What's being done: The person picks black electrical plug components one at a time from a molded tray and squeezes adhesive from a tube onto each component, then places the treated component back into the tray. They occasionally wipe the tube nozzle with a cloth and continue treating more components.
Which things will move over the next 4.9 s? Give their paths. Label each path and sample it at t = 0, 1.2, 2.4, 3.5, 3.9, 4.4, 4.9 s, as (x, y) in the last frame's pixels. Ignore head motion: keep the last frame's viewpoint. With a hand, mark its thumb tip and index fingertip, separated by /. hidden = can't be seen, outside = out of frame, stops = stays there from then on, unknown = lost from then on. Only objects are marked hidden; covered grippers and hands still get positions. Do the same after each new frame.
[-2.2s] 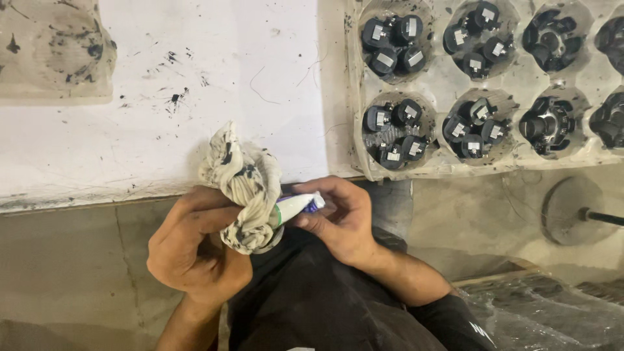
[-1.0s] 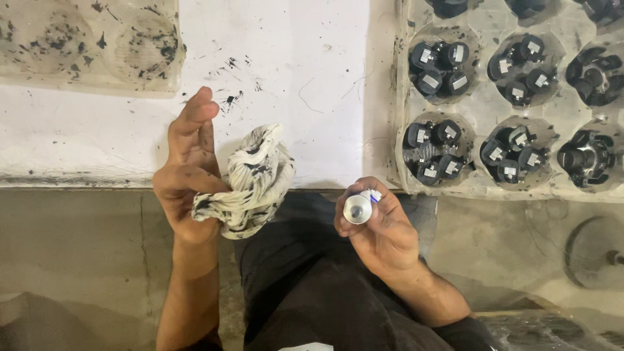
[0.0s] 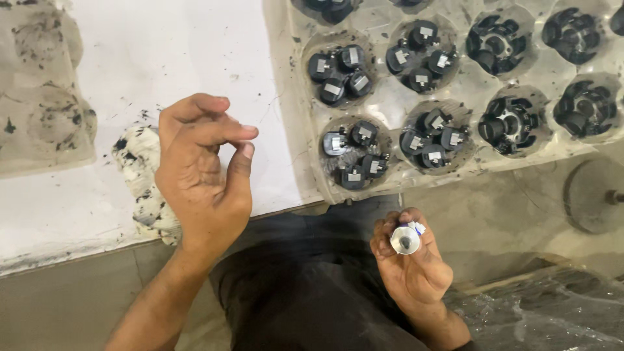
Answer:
blue and white adhesive tube: (407, 239) (464, 237) (395, 215) (389, 224) (390, 225) (412, 229) (394, 223)
black plug component: (321, 66) (315, 71) (311, 187) (323, 194) (321, 194) (330, 204) (334, 212)
left hand: (246, 142)/(246, 134) (304, 81)/(313, 51) (320, 197)/(307, 168) (325, 210)/(321, 167) (326, 209)/(320, 166) (336, 221)/(332, 182) (333, 232)/(334, 194)
right hand: (419, 245)/(404, 221) (474, 246)/(464, 221) (402, 238)/(423, 217) (393, 231)/(419, 228) (394, 233)/(422, 232) (418, 240)/(451, 232) (402, 232)/(431, 227)

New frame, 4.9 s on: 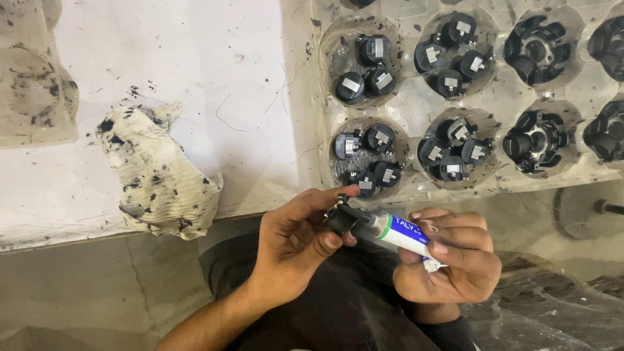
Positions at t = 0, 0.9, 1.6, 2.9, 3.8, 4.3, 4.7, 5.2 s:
blue and white adhesive tube: (402, 234) (414, 215) (491, 219) (450, 214) (404, 236) (401, 238) (401, 240) (415, 245)
black plug component: (340, 217) (338, 200) (333, 51) (342, 46) stops
black plug component: (350, 87) (350, 87) (350, 87) (342, 132) (330, 195) (333, 194) (332, 191) (350, 215)
left hand: (336, 237)/(341, 196) (322, 217)/(338, 178) (315, 63)/(318, 39) (335, 161)/(328, 93) (327, 207)/(325, 171) (336, 213)/(332, 170) (336, 212)/(330, 169) (345, 235)/(349, 191)
right hand: (410, 245)/(441, 243) (423, 228)/(459, 224) (504, 236)/(531, 230) (459, 234)/(479, 229) (411, 241)/(441, 258) (403, 247)/(427, 262) (405, 247)/(427, 260) (423, 255)/(454, 269)

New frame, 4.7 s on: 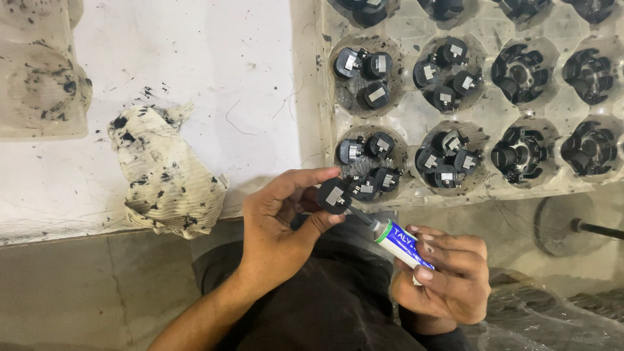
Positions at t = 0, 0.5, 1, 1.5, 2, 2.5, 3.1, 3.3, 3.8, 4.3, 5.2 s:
blue and white adhesive tube: (398, 244) (412, 249) (404, 240) (411, 230) (456, 227) (447, 223) (434, 222) (430, 225) (416, 225) (452, 225) (413, 247)
black plug component: (334, 196) (351, 219) (347, 213) (340, 202) (347, 96) (342, 96) (353, 97) stops
black plug component: (378, 64) (378, 64) (378, 64) (378, 64) (378, 64) (378, 64) (376, 64) (379, 66) (387, 77) (399, 92) (344, 198)
left hand: (338, 216)/(333, 174) (347, 237)/(351, 196) (339, 227)/(349, 195) (335, 217)/(340, 182) (355, 112)/(327, 88) (348, 118)/(315, 103) (376, 68)/(365, 50) (363, 65)/(363, 51) (360, 60)/(369, 37) (376, 116)/(362, 86) (345, 212)/(345, 171)
right hand: (401, 251)/(423, 263) (419, 258)/(448, 271) (411, 246)/(436, 260) (427, 242)/(455, 251) (466, 241)/(496, 249) (455, 237)/(482, 242) (439, 233)/(464, 238) (435, 237)/(463, 242) (422, 238)/(445, 238) (453, 245)/(478, 239) (418, 254)/(449, 268)

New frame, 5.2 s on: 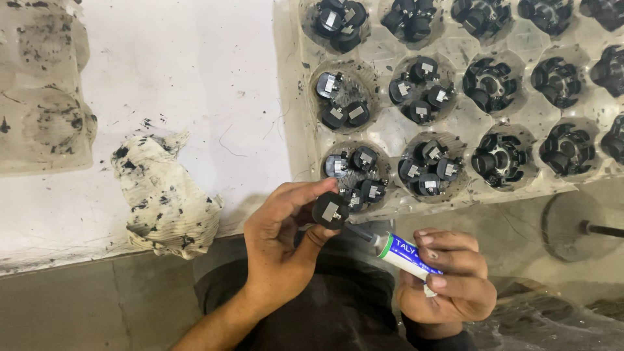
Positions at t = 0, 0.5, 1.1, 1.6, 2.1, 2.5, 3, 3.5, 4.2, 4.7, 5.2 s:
blue and white adhesive tube: (403, 254) (396, 254) (397, 255) (401, 253) (404, 254) (402, 253) (440, 256) (467, 257) (452, 248) (445, 241) (456, 241)
black plug component: (331, 211) (333, 211) (334, 209) (335, 212) (347, 227) (343, 225) (339, 210) (353, 77) hidden hidden hidden
black plug component: (356, 113) (356, 113) (356, 113) (356, 113) (356, 113) (356, 113) (356, 113) (356, 113) (354, 115) (355, 113) (371, 89)
left hand: (334, 224)/(330, 185) (335, 229)/(334, 185) (339, 228)/(336, 185) (340, 230)/(340, 191) (339, 242)/(350, 210) (331, 239)/(348, 209) (338, 225)/(339, 185) (358, 88)/(334, 73) (335, 123)/(344, 106) (339, 125)/(352, 115) (353, 110)/(345, 82)
right hand: (409, 261)/(438, 273) (401, 264)/(420, 274) (404, 270)/(420, 277) (412, 264)/(442, 274) (409, 262)/(438, 274) (407, 258)/(431, 272) (443, 273)/(476, 274) (478, 272)/(512, 281) (463, 262)/(489, 266) (459, 258)/(483, 255) (474, 253)/(487, 246)

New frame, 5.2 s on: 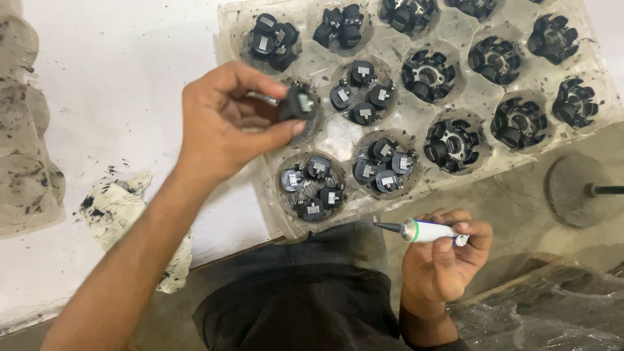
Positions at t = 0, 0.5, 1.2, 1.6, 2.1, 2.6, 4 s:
blue and white adhesive tube: (426, 231) (384, 268) (370, 267) (371, 268) (369, 268) (365, 267) (402, 284)
black plug component: (297, 104) (287, 242) (291, 240) (296, 240) (296, 238) (301, 241) (295, 243)
left hand: (294, 124)/(279, 100) (292, 263)/(267, 229) (306, 252)/(290, 217) (311, 255)/(296, 217) (311, 254)/(296, 215) (312, 260)/(303, 219) (298, 257)/(296, 220)
right hand: (443, 240)/(456, 231) (391, 279)/(417, 269) (376, 270)/(398, 281) (379, 276)/(395, 284) (378, 277)/(394, 284) (373, 273)/(392, 278) (404, 301)/(444, 300)

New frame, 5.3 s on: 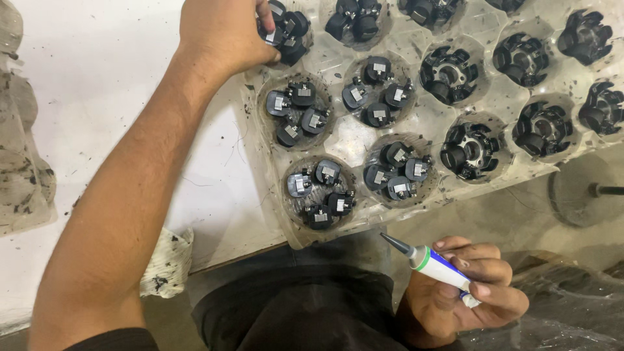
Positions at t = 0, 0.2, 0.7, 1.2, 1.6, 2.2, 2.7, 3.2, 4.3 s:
blue and white adhesive tube: (437, 268) (430, 265) (427, 236) (373, 257) (371, 259) (374, 257) (372, 262) (375, 262) (412, 264)
black plug component: (271, 33) (273, 34) (236, 90) (295, 232) (299, 230) (302, 224) (307, 233) (318, 246) (261, 50)
left hand: (274, 57)/(262, 33) (270, 52)/(265, 28) (245, 109)/(224, 86) (305, 241)/(288, 211) (301, 242)/(292, 204) (310, 243)/(296, 202) (313, 250)/(305, 209) (313, 264)/(316, 227) (267, 68)/(251, 44)
right hand: (449, 285)/(484, 285) (445, 282)/(477, 280) (432, 250)/(460, 248) (384, 268)/(414, 268) (378, 266)/(401, 276) (383, 267)/(398, 277) (384, 271)/(407, 278) (381, 268)/(414, 281) (421, 282)/(456, 279)

